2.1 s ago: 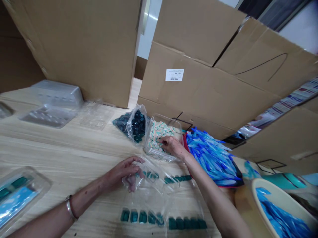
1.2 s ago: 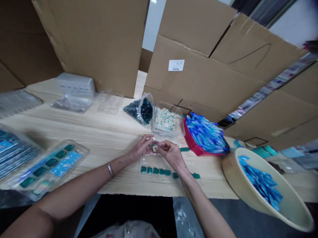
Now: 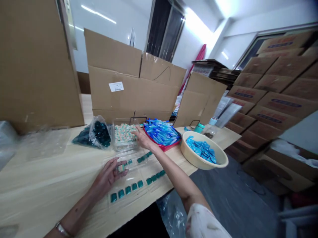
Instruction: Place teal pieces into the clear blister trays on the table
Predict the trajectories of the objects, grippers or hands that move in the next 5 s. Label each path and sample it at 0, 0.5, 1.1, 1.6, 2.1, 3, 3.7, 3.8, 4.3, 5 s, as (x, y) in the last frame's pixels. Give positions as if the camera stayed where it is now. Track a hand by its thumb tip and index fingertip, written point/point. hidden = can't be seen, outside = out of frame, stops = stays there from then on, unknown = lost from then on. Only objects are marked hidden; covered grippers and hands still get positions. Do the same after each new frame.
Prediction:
clear blister tray: (127, 165) (128, 166) (140, 164) (139, 164) (137, 167) (129, 172) (95, 212) (82, 233) outside outside
blister tray with teal pieces: (127, 190) (127, 190) (127, 190) (127, 190) (127, 190) (127, 190) (124, 194) (125, 192) (127, 198) (93, 217)
small pastel striped packet: (121, 169) (121, 169) (123, 171) (123, 171) (122, 171) (118, 173) (62, 219) outside outside outside
blue pen-shaped tube: hidden (166, 140) (133, 156) (133, 155) (132, 156) (132, 158) (84, 180) (70, 200) outside (88, 212)
blue patterned sachet: hidden hidden hidden hidden (206, 149) (135, 174) (105, 209) (94, 227) outside outside
left hand: (119, 164)/(120, 159) (119, 164)/(121, 159) (121, 163)/(124, 159) (121, 164)/(124, 159) (121, 165)/(124, 160) (116, 163)/(122, 159) (58, 209)/(69, 196) outside/(50, 221) outside outside/(70, 231)
right hand: (140, 135)/(136, 132) (164, 141)/(160, 140) (156, 144)/(153, 143) unknown

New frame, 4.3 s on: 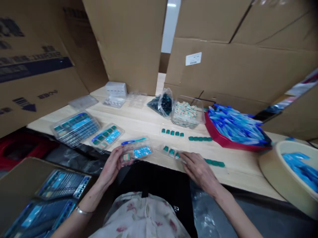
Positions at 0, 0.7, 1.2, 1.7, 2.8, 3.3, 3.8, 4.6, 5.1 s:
clear blister tray: (136, 151) (152, 154) (132, 146) (106, 138) (113, 132) stops
blister tray with teal pieces: (173, 153) (153, 146) (132, 139) (104, 133) (110, 128) stops
small pastel striped packet: (127, 157) (140, 156) (121, 154) (100, 145) hidden hidden hidden hidden hidden
blue pen-shaped tube: (133, 141) (151, 141) (129, 134) (99, 131) hidden hidden hidden hidden hidden
blue patterned sachet: (142, 152) (157, 157) (138, 147) (111, 136) (114, 132) stops
clear blister tray: (136, 100) (136, 100) (136, 100) (136, 100) (136, 100) (137, 101) (137, 102) (178, 114) (177, 130)
left hand: (124, 151)/(127, 146) (138, 147)/(142, 144) (117, 142)/(119, 147) (93, 139)/(93, 150) (129, 101)/(127, 98) (129, 99)/(133, 98) (129, 100)/(133, 98) (160, 119)/(163, 115) (176, 121)/(175, 120)
right hand: (184, 164)/(178, 155) (161, 143)/(162, 134) (141, 135)/(143, 127) (112, 126)/(115, 126) (171, 141)/(169, 145) unknown

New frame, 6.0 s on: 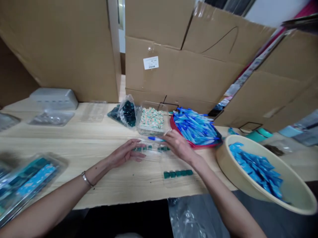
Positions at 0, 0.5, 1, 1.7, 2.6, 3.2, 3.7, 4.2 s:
blue pen-shaped tube: (157, 139) (150, 142) (149, 140) (147, 137) stops
blue patterned sachet: hidden hidden (259, 154) (151, 152) stops

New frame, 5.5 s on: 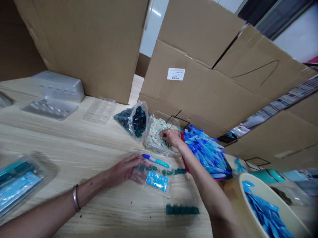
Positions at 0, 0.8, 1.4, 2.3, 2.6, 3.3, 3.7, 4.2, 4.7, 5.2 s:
blue pen-shaped tube: (156, 161) (155, 161) (154, 161) (155, 162) (155, 162) (155, 162) (154, 162) (154, 162) (154, 163) (148, 161)
small pastel striped packet: hidden hidden hidden hidden hidden hidden hidden (163, 139) (168, 143) (141, 172)

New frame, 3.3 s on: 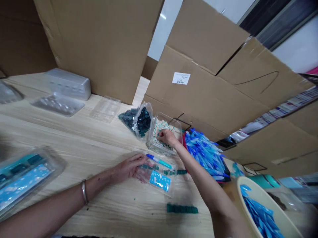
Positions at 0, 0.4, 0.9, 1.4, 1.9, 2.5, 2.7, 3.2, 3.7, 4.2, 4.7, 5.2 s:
blister tray with teal pieces: (182, 208) (182, 208) (182, 208) (182, 208) (182, 208) (182, 208) (182, 208) (182, 208) (182, 208) (182, 208) (180, 208) (184, 225)
clear blister tray: (156, 174) (156, 174) (156, 173) (155, 174) (153, 174) (149, 171) (149, 171) (151, 173) (159, 177) (161, 178) (161, 172) (138, 219)
blue pen-shaped tube: (159, 161) (159, 161) (158, 161) (158, 162) (153, 160) (150, 158) (151, 159) (156, 163) (161, 163) (163, 162) (160, 154) (138, 186)
blue patterned sachet: (160, 180) (160, 181) (160, 179) (159, 182) (158, 184) (152, 183) (151, 183) (157, 183) (162, 183) (165, 182) (164, 173) (142, 217)
small pastel striped packet: hidden hidden (167, 140) (171, 144) (146, 170) (142, 174) (143, 174) (142, 175) (144, 175) (146, 175) (143, 167) (112, 220)
left hand: (147, 159)/(151, 162) (146, 160)/(151, 162) (146, 160)/(150, 160) (145, 162)/(150, 161) (144, 162)/(149, 160) (143, 161)/(148, 161) (143, 162)/(148, 161) (144, 162)/(148, 162) (147, 164)/(152, 160) (147, 164)/(153, 160) (147, 158)/(152, 156) (117, 204)/(125, 192)
right hand: (159, 139)/(160, 137) (163, 139)/(162, 137) (168, 143)/(168, 138) (170, 142)/(170, 140) (148, 173)/(147, 170) (146, 172)/(141, 174) (145, 173)/(144, 171) (144, 172)/(143, 173) (187, 141)/(184, 136) (200, 157)/(197, 158) (187, 237)/(188, 209) outside

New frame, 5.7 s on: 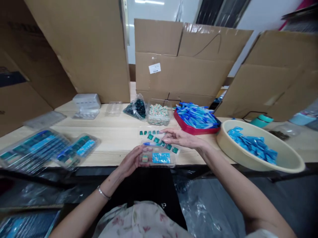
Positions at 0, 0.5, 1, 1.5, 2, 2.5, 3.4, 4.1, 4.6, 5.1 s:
blister tray with teal pieces: (162, 143) (149, 147) (97, 144) (75, 148) (82, 145) (82, 145) (82, 145) (82, 145) hidden hidden
clear blister tray: (158, 156) (148, 154) (100, 149) (80, 151) (85, 148) (85, 148) (85, 148) (85, 148) hidden hidden
blue pen-shaped tube: (154, 145) (144, 143) (90, 141) (68, 146) hidden hidden hidden hidden hidden hidden
blue patterned sachet: (161, 158) (152, 156) (106, 147) (84, 148) (86, 147) (86, 147) (86, 147) (86, 147) hidden hidden
small pastel striped packet: (145, 159) (136, 159) (88, 162) (69, 162) hidden hidden hidden hidden hidden hidden
clear blister tray: (114, 109) (114, 109) (114, 109) (114, 109) (114, 109) (119, 105) (159, 126) (154, 131) stops
left hand: (143, 149)/(148, 147) (131, 149)/(137, 146) (78, 154)/(84, 162) (57, 163)/(63, 166) (108, 112)/(109, 114) (117, 107)/(119, 108) (151, 122)/(150, 121) (144, 123)/(147, 122) stops
right hand: (166, 141)/(159, 133) (154, 141)/(155, 131) (106, 133)/(109, 130) (83, 135)/(89, 136) (121, 136)/(120, 139) (158, 134)/(157, 135) (175, 119)/(175, 118) (166, 114)/(165, 114) (166, 114)/(165, 114) (162, 111)/(162, 112)

